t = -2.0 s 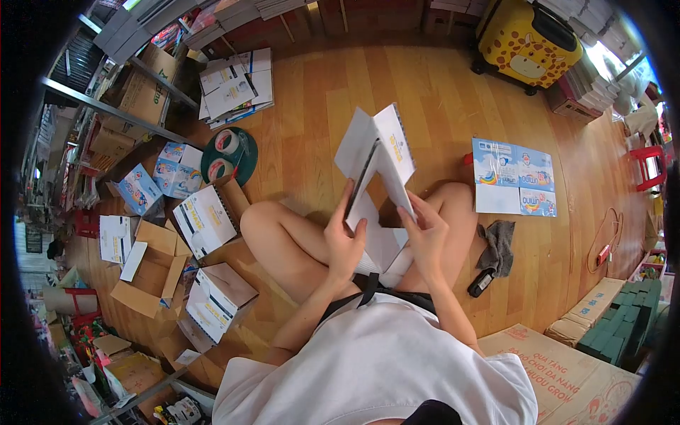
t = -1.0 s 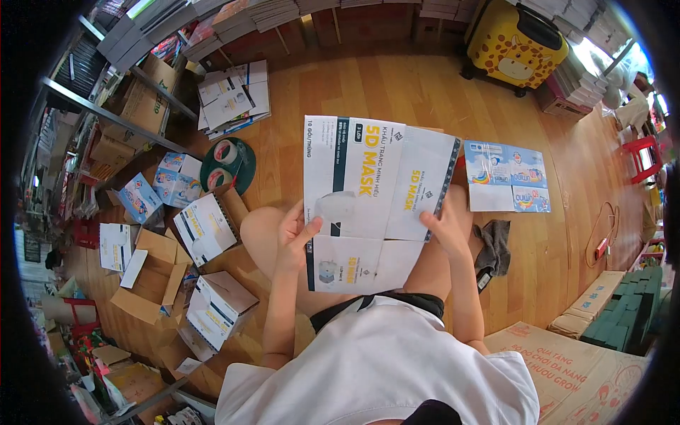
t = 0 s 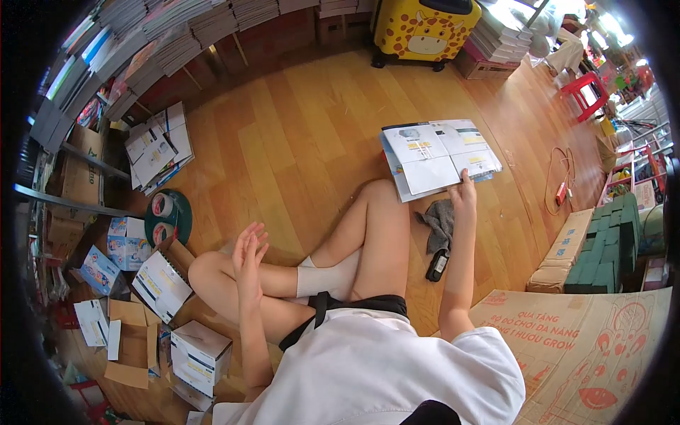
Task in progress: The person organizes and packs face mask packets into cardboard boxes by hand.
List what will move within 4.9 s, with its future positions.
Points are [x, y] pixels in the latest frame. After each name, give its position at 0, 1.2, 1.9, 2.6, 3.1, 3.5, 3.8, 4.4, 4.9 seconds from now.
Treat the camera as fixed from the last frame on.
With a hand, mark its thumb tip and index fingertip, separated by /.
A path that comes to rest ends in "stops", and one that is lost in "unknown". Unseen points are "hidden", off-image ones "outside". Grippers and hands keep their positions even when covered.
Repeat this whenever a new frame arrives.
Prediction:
white 5D mask box: [164, 283] [160, 286] [128, 269] [296, 230] [287, 228] [283, 244] [265, 234] [291, 226] [304, 232]
left hand: [252, 236]/[256, 224] [171, 296]/[139, 316] [157, 300]/[106, 307] [261, 273]/[268, 270] [255, 245]/[232, 217] [292, 277]/[263, 225] [266, 256]/[256, 233] [276, 264]/[266, 231] [263, 261]/[264, 236]
right hand: [465, 169]/[465, 166] [415, 183]/[423, 171] [368, 192]/[365, 175] [345, 224]/[342, 204] [325, 231]/[328, 197] [295, 275]/[286, 227] [283, 281]/[273, 234] [308, 245]/[323, 188] [346, 232]/[340, 217]

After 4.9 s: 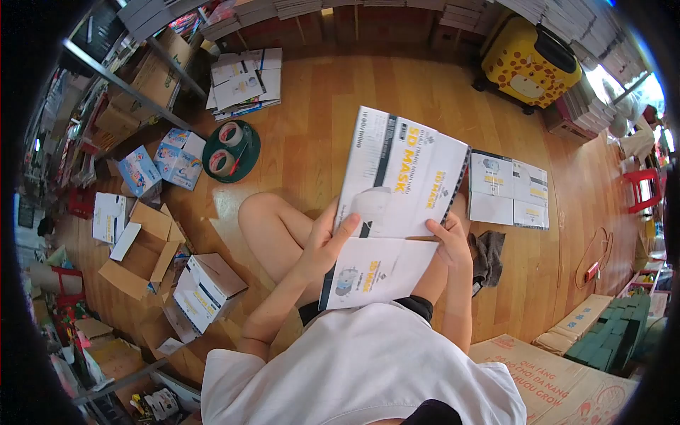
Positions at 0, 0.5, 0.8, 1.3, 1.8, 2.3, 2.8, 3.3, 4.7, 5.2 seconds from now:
white 5D mask box: [393, 207] [508, 190] stops
white 5D mask box: [206, 292] [206, 292] [206, 292] [206, 292] [206, 292] [198, 279] [301, 182] [358, 212] [374, 172] [348, 176]
left hand: [357, 217]/[361, 195] [334, 211]/[337, 193] [337, 216]/[341, 201] [242, 211]/[235, 199] [190, 315]/[193, 330] [180, 295]/[180, 292] [199, 206]/[220, 184] [279, 191]/[301, 186] [285, 214]/[310, 201] [277, 220]/[280, 203]
right hand: [428, 222]/[425, 207] [526, 203]/[526, 200] [524, 205]/[525, 205] [542, 230]/[539, 231] [511, 194]/[510, 185] [483, 191]/[480, 181] [425, 200]/[428, 155] [418, 209]/[421, 186] [437, 223]/[446, 204] [435, 255]/[465, 191]

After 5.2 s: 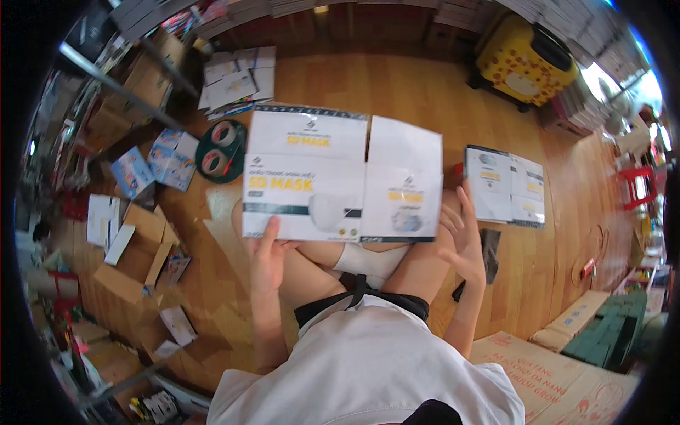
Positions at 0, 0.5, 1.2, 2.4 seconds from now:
white 5D mask box: [342, 175] [389, 228] [507, 183] [496, 191]
left hand: [272, 222]/[274, 204] [330, 211]/[329, 190] [284, 210]/[292, 199] [132, 270]/[133, 269]
right hand: [432, 255]/[461, 191] [429, 257]/[428, 244] [524, 197]/[523, 200] [481, 184]/[489, 173]

